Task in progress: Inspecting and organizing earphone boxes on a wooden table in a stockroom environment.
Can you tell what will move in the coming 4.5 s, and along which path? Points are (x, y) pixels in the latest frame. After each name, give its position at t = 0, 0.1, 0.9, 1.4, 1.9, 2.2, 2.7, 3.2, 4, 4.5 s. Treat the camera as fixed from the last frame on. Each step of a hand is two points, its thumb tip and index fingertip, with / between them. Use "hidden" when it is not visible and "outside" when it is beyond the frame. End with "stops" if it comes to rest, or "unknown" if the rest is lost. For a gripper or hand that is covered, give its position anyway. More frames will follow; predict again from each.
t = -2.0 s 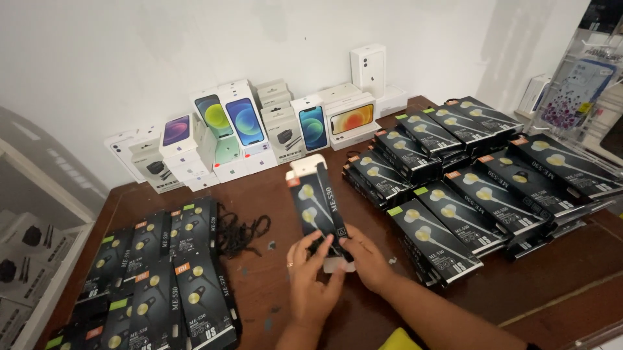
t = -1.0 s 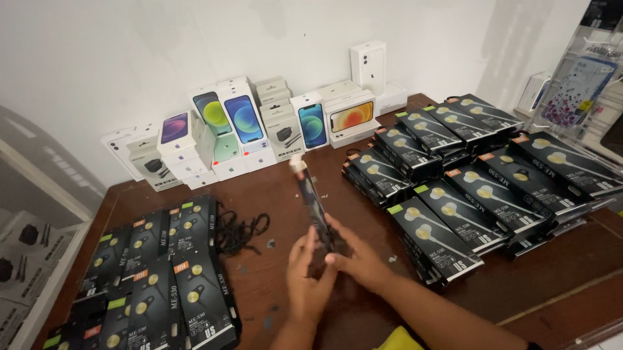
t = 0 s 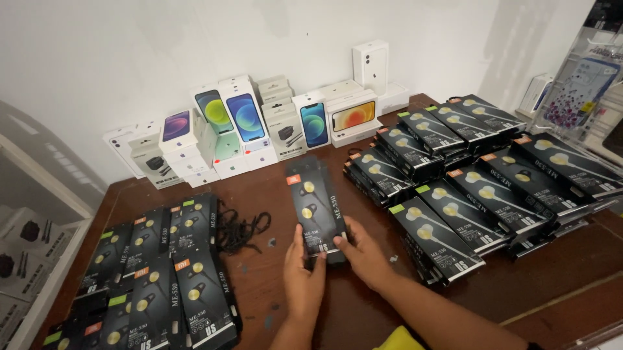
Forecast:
left hand: (322, 255)/(296, 226) (325, 253)/(297, 225) (311, 248)/(299, 226) (311, 249)/(299, 226) (313, 249)/(297, 224) (311, 252)/(292, 229) (314, 252)/(298, 227) stops
right hand: (335, 237)/(332, 221) (334, 238)/(334, 215) (335, 238)/(336, 216) (331, 247)/(326, 221) (335, 242)/(339, 211) (331, 247)/(336, 214) (335, 244)/(341, 211) stops

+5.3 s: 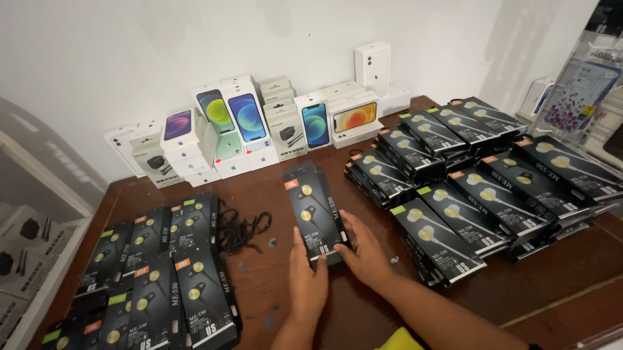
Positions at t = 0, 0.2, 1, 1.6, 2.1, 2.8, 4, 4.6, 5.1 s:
flat black ME-530 earphone box with orange logo: (314, 213) (313, 213) (321, 208) (319, 210) (321, 209) (318, 209) (256, 208) (156, 269) (154, 297)
left hand: (322, 255)/(293, 229) (322, 255)/(292, 228) (325, 251)/(297, 226) (343, 262)/(320, 225) (323, 252)/(303, 226) (322, 253)/(299, 225) (266, 253)/(235, 224) (153, 304)/(130, 289) (163, 313)/(142, 302)
right hand: (334, 244)/(341, 211) (335, 245)/(340, 212) (343, 241)/(330, 230) (328, 256)/(322, 224) (341, 234)/(334, 222) (338, 239)/(345, 211) (270, 246)/(278, 201) (174, 310)/(181, 261) (169, 320)/(168, 287)

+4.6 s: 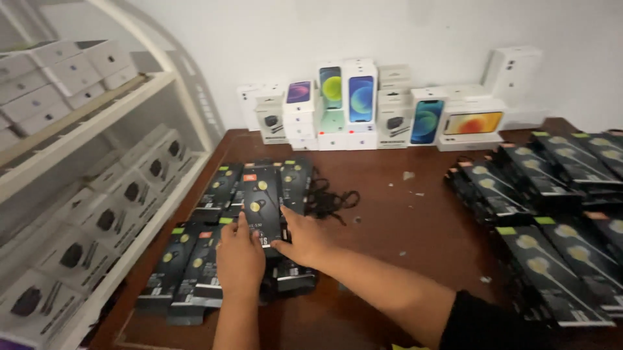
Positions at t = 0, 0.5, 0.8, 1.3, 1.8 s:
flat black ME-530 earphone box with orange logo: (264, 206) (253, 229) (253, 226) stops
left hand: (255, 234)/(241, 215) (256, 244)/(242, 229) (255, 241)/(241, 226) (319, 212)/(309, 190) (403, 234)/(399, 213)
right hand: (272, 244)/(283, 207) (264, 251)/(266, 225) (265, 247)/(267, 222) (327, 217)/(326, 192) (411, 234)/(411, 216)

